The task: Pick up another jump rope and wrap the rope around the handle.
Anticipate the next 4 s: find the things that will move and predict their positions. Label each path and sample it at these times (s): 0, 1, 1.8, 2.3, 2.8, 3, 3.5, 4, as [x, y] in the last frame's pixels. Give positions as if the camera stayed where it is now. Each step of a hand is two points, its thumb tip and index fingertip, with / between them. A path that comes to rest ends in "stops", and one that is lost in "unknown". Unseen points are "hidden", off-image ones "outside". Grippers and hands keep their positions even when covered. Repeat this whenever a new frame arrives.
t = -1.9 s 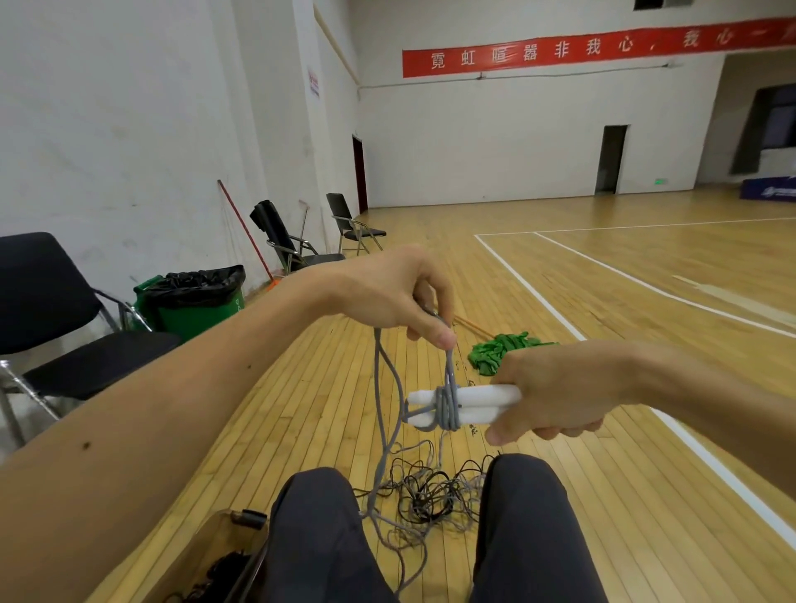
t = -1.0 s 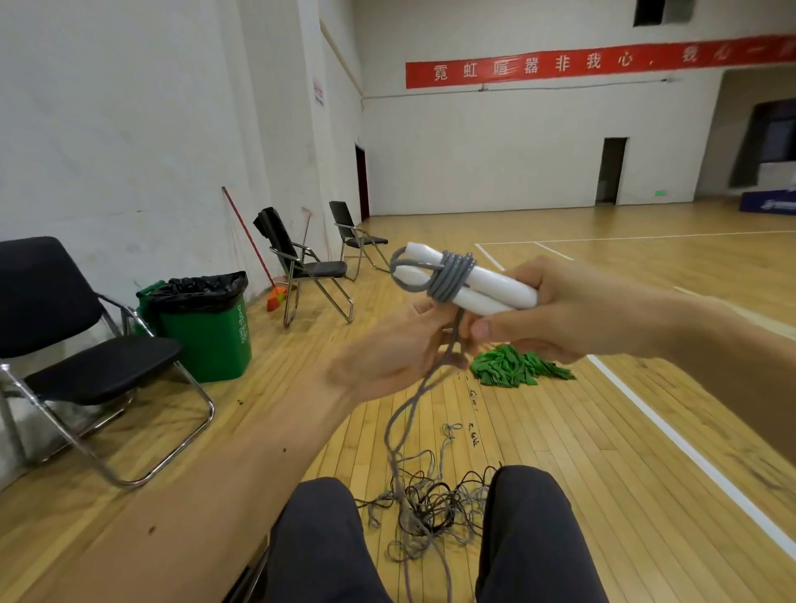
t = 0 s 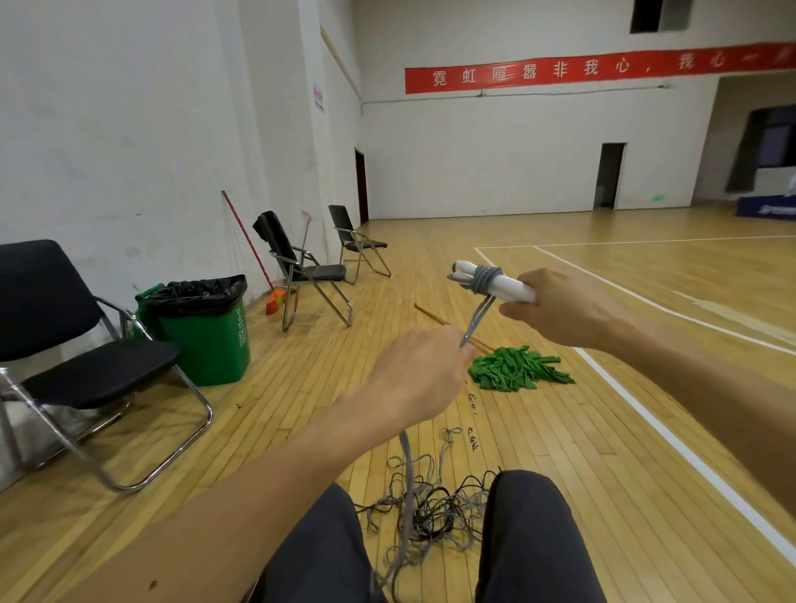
gray jump rope with white handles: [489, 282] [452, 407] [422, 353] [456, 283] [462, 281] [469, 295] [504, 340] [450, 394]
left hand: [474, 340]/[459, 365] [459, 312]/[446, 309] unknown
right hand: [501, 303]/[520, 306] [479, 442]/[515, 433] [451, 409]/[459, 393] [470, 337]/[481, 320] [469, 315]/[487, 304] [478, 323]/[495, 314] [517, 364]/[537, 360] [470, 419]/[491, 416]

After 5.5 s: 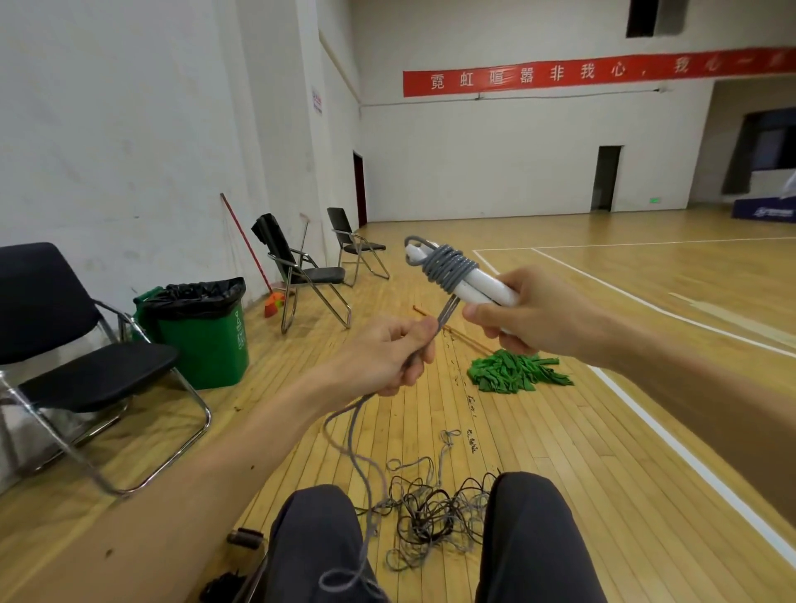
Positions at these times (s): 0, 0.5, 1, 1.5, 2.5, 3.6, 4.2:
gray jump rope with white handles: [456, 274] [469, 281] [460, 341] [437, 414] [414, 294] [473, 305] [442, 393]
left hand: [439, 316]/[433, 359] [457, 345]/[435, 376] [462, 325]/[443, 323] [462, 356]/[446, 346] [439, 300]/[469, 315] [466, 329]/[444, 338] [462, 320]/[449, 315]
right hand: [462, 310]/[475, 318] [477, 309]/[493, 313] [473, 362]/[498, 367] [466, 435]/[499, 434] [436, 328]/[444, 337] [483, 324]/[500, 325] [464, 406]/[486, 404]

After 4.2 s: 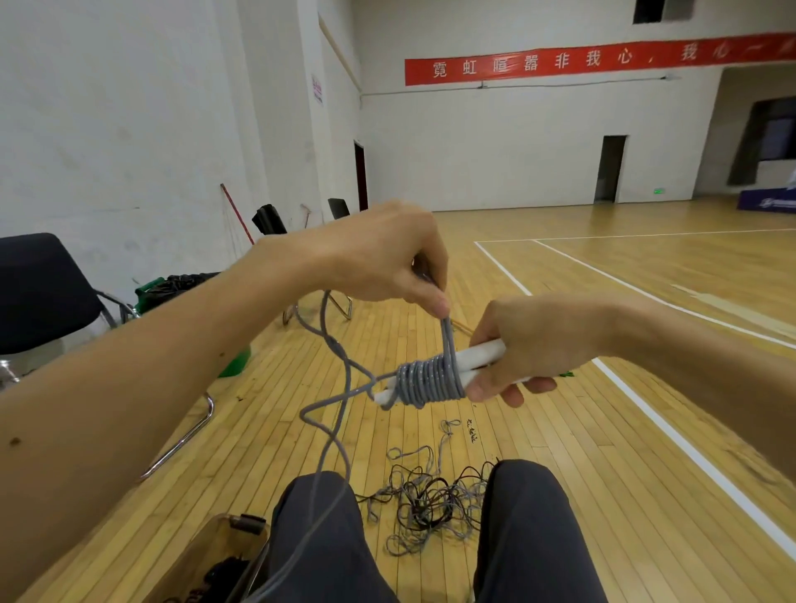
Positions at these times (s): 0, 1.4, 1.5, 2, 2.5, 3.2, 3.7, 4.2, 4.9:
gray jump rope with white handles: [438, 378] [422, 250] [425, 257] [445, 269] [470, 329] [440, 411] [405, 386] [384, 292] [438, 257]
left hand: [458, 306]/[446, 301] [436, 285]/[445, 321] [443, 291]/[459, 324] [454, 330]/[457, 350] [452, 334]/[442, 340] [461, 334]/[442, 327] [438, 315]/[424, 333] [425, 316]/[450, 316] [444, 328]/[456, 359]
right hand: [459, 391]/[482, 389] [446, 291]/[456, 281] [452, 293]/[465, 281] [466, 291]/[477, 274] [492, 342]/[501, 340] [496, 424]/[510, 419] [465, 409]/[466, 405] [437, 353]/[428, 341] [460, 286]/[474, 275]

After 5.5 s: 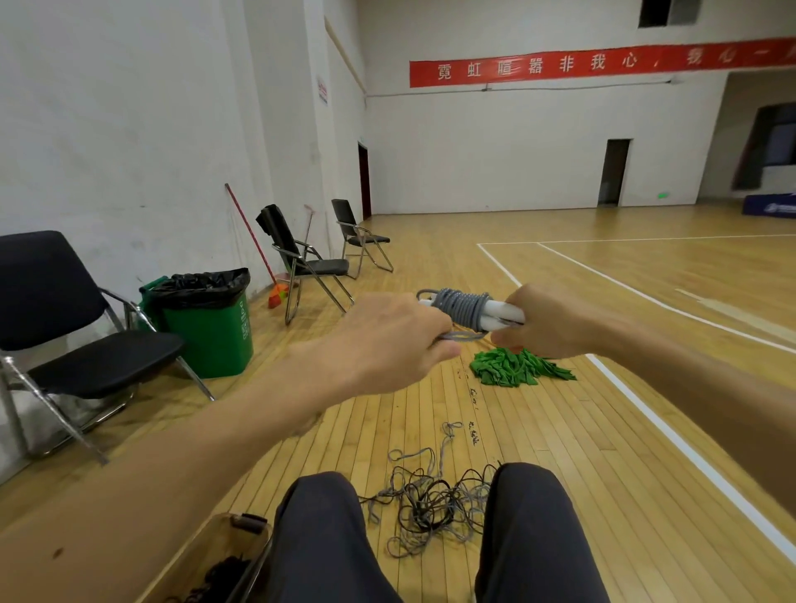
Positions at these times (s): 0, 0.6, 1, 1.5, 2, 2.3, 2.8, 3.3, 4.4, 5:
gray jump rope with white handles: [468, 310] [450, 384] [425, 399] [414, 299] [444, 277] [462, 297] [475, 325] [442, 395] [417, 309] [466, 280]
left hand: [468, 336]/[436, 343] [472, 330]/[426, 306] [452, 333]/[388, 314] [420, 332]/[416, 349] [459, 352]/[455, 372] [461, 360]/[444, 379] [473, 327]/[441, 319] [468, 360]/[423, 313] [420, 331]/[408, 340] [458, 366]/[441, 370]
right hand: [490, 334]/[511, 343] [478, 405]/[500, 399] [466, 426]/[487, 417] [444, 357]/[461, 343] [471, 326]/[474, 312] [483, 334]/[489, 322] [481, 357]/[492, 357] [484, 422]/[494, 417] [458, 394]/[477, 376] [476, 327]/[485, 323]

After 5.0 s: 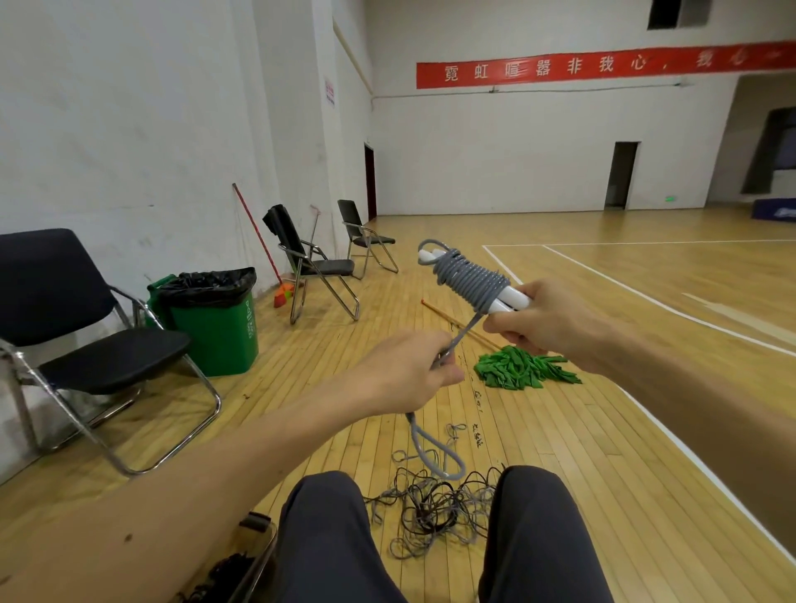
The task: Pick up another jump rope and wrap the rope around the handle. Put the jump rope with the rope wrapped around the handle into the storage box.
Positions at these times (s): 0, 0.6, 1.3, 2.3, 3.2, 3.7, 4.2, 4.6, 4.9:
gray jump rope with white handles: [474, 281] [481, 302] [445, 388] [430, 298] [460, 332] [430, 407] [294, 342] [239, 414] [280, 470]
left hand: [466, 367]/[449, 370] [452, 330]/[443, 337] [483, 310]/[472, 311] [429, 331]/[416, 347] [453, 349]/[436, 347] [458, 386]/[455, 358] [291, 327]/[314, 334] [243, 405]/[258, 424] [283, 468]/[287, 479]
right hand: [484, 328]/[493, 324] [495, 338]/[505, 338] [481, 419]/[495, 417] [449, 361]/[459, 354] [473, 360]/[486, 359] [486, 444]/[499, 426] [312, 384]/[321, 378] [242, 442]/[257, 436] [279, 488]/[294, 490]

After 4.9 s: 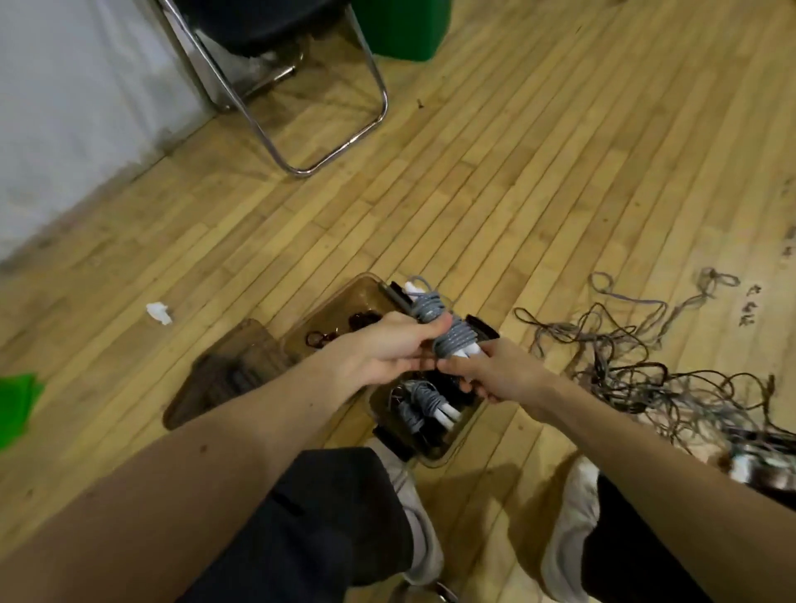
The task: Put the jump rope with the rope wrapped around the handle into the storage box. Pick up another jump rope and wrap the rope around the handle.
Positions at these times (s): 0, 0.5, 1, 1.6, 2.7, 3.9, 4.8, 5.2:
gray jump rope with white handles: [444, 326] [418, 391] [435, 391] [444, 413] stops
black jump rope with black handles: hidden hidden hidden outside [782, 473] hidden hidden hidden
left hand: [449, 319]/[451, 334] [416, 418]/[406, 420] [424, 393]/[417, 382] [788, 477]/[775, 482] outside/[766, 468] unknown
right hand: [435, 359]/[459, 375] [426, 421]/[412, 418] [445, 412]/[436, 419] outside [753, 483]/[752, 481] unknown

